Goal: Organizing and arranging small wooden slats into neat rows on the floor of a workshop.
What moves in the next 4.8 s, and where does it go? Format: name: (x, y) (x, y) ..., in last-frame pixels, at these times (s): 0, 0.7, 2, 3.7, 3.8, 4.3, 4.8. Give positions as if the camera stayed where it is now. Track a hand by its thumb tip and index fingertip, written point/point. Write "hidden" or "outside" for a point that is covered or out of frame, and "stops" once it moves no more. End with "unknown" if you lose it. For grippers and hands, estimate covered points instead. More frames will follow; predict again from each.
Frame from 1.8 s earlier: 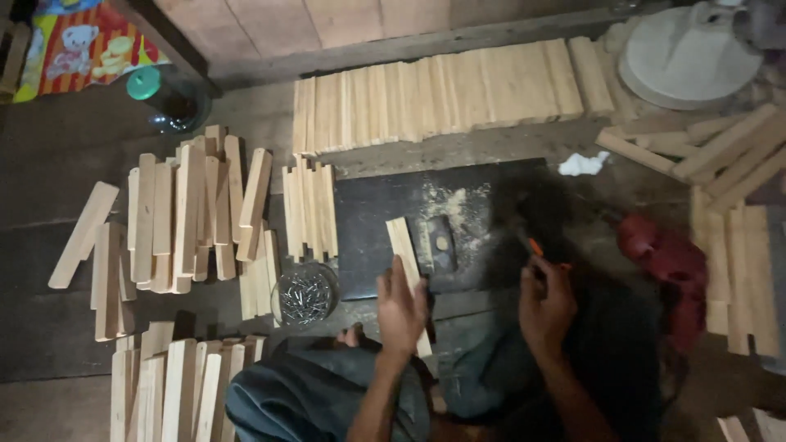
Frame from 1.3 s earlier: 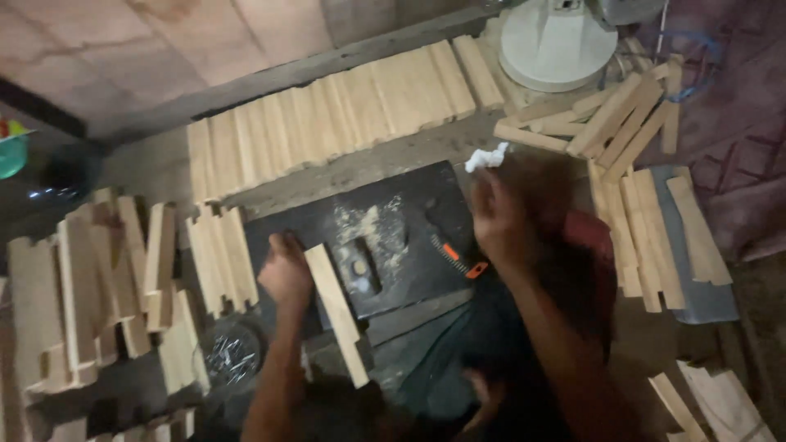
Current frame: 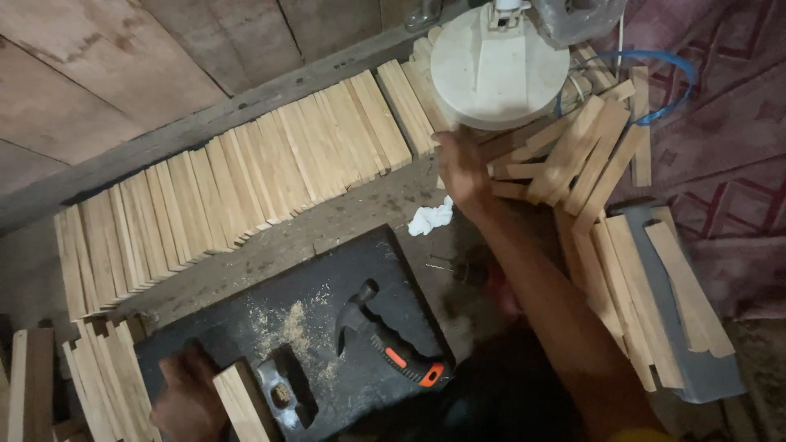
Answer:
bunch of thin wooden slats: (409, 107) (408, 103) (396, 105) (380, 112) (378, 113) (383, 118) (376, 124)
left hand: (195, 354)/(183, 366) (199, 350)/(187, 363) (200, 358)/(190, 368) (203, 356)/(192, 356) (204, 357)/(195, 356) (209, 354)/(199, 355) (207, 352)/(203, 360)
right hand: (444, 151)/(437, 132) (427, 165)/(422, 149) (404, 160)/(407, 154) (366, 173)/(373, 168) (369, 172)/(374, 172) (382, 179)/(374, 166) (373, 172)/(364, 153)

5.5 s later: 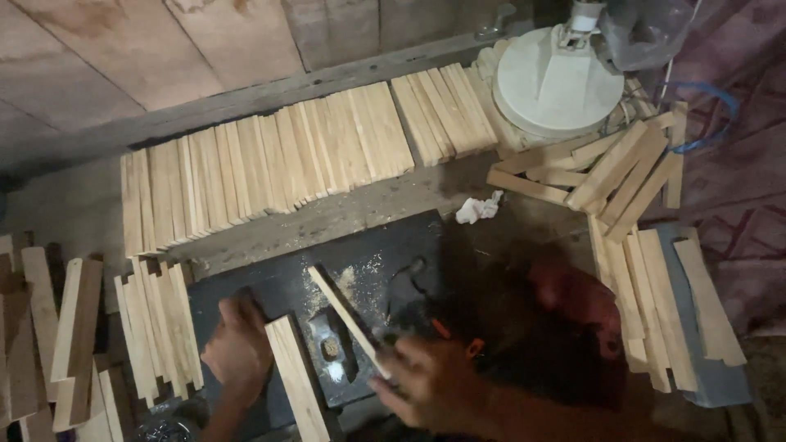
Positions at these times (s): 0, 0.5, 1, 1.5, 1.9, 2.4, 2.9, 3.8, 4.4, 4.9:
bunch of thin wooden slats: (443, 114) (452, 104) (447, 107) (439, 108) (445, 108) (435, 111) (427, 117) (423, 118) (421, 119) (417, 121)
right hand: (388, 364)/(385, 364) (462, 186)/(450, 152) (431, 153)/(436, 155) (424, 158)/(425, 156) (408, 161)/(415, 153) (406, 157)/(401, 151) (404, 172)/(396, 156) (393, 172)/(386, 156) (387, 177)/(379, 159) (372, 184)/(369, 161)

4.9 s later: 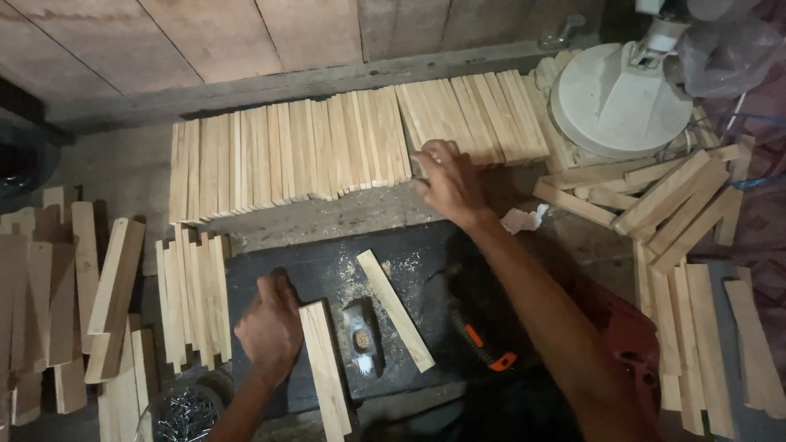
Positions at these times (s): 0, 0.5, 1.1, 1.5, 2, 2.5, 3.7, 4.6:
bunch of thin wooden slats: (473, 120) (466, 124) (461, 124) (455, 125) (447, 126) (443, 128) (427, 135) (413, 137)
right hand: (415, 179)/(415, 156) (418, 174)/(414, 154) (396, 183)/(405, 154) (396, 180)/(399, 154) (386, 184)/(383, 159) (374, 188)/(368, 158) (351, 193)/(352, 164) (338, 192)/(329, 168)

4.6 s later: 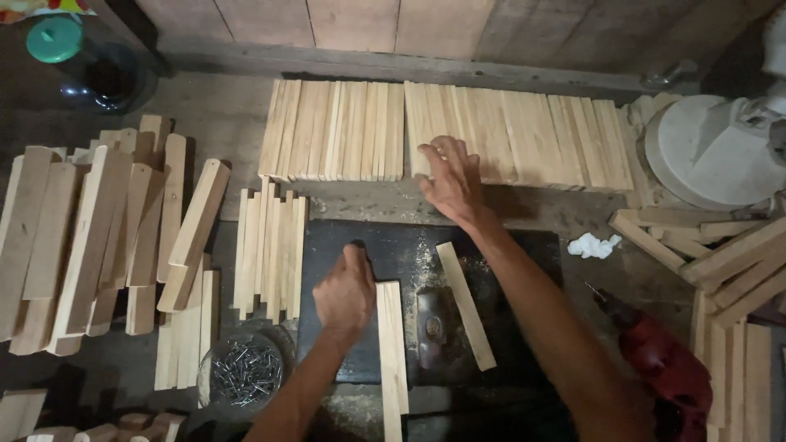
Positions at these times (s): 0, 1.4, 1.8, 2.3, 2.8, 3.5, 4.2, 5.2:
bunch of thin wooden slats: (516, 138) (503, 139) (499, 138) (491, 137) (479, 136) (469, 135) (461, 136) (458, 136)
right hand: (421, 174)/(421, 148) (393, 176)/(398, 142) (373, 179)/(378, 146) (357, 179)/(363, 146) (339, 178)/(343, 144) (334, 174)/(333, 144) (326, 177)/(328, 136) (306, 185)/(306, 161)

